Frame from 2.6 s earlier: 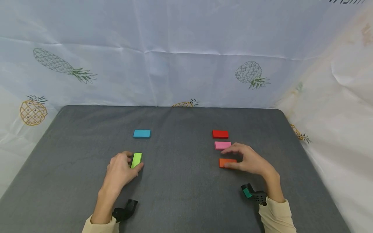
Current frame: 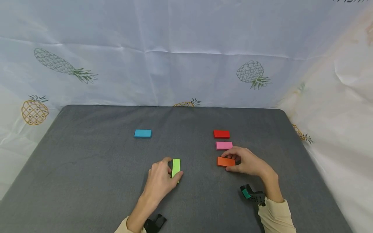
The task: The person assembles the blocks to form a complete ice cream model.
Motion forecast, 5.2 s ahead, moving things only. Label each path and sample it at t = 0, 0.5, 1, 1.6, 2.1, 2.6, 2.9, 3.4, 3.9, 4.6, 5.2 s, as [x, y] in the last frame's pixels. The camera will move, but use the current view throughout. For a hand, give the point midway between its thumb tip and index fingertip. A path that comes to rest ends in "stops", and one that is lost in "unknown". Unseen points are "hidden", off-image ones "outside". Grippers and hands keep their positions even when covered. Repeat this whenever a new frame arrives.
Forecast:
orange block: [226, 162] [223, 161] [207, 155] [186, 152] [181, 151] [181, 151] [180, 152] [179, 154] stops
right hand: [225, 166] [221, 165] [206, 159] [183, 155] [178, 153] [183, 154] [183, 155] [181, 156] stops

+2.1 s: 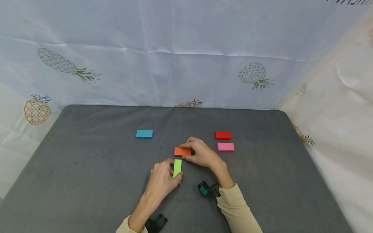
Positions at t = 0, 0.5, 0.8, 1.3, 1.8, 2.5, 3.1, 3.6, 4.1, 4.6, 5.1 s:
right hand: [180, 154] [185, 154] [184, 155] [183, 157] [182, 158] [181, 159] [182, 159] [181, 159] [185, 157] [194, 152] [201, 149]

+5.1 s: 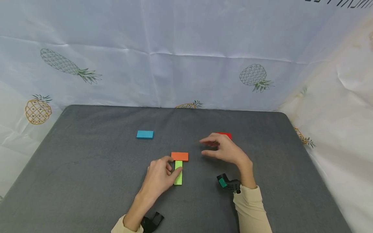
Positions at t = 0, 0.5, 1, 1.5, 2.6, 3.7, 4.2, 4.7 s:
pink block: [227, 148] [227, 148] [227, 148] [226, 148] [225, 147] [211, 145] [205, 145] [197, 145]
left hand: [177, 167] [170, 158] stops
right hand: [202, 150] [217, 146] [227, 147] [227, 150] [227, 150] [213, 148] [207, 148] [198, 147]

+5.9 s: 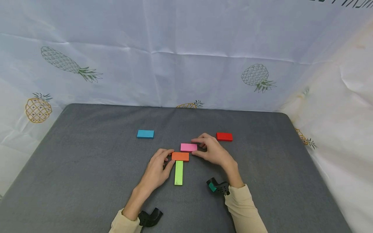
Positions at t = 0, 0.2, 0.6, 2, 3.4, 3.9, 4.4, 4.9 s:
pink block: [189, 148] [189, 148] [188, 148] [182, 148] stops

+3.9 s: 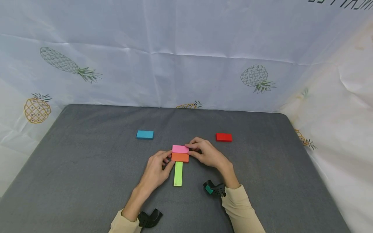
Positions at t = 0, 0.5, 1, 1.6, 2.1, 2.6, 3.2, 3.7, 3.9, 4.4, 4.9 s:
left hand: [172, 159] [172, 159] [173, 154] stops
right hand: [185, 151] [185, 151] [185, 151] [185, 151] [185, 151] [185, 151] [194, 146] [210, 138] [214, 137] [222, 137] [224, 138]

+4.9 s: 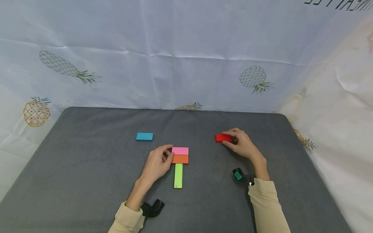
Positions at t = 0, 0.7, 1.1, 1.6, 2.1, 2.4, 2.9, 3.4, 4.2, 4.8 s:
red block: [224, 138] [223, 138] [221, 138] [210, 138] [198, 139] [193, 139] [187, 140] [187, 140] [183, 142] [181, 143]
right hand: [224, 139] [225, 140] [222, 140] [211, 140] [198, 140] [192, 141] [186, 142] [190, 141] [187, 142] [184, 144]

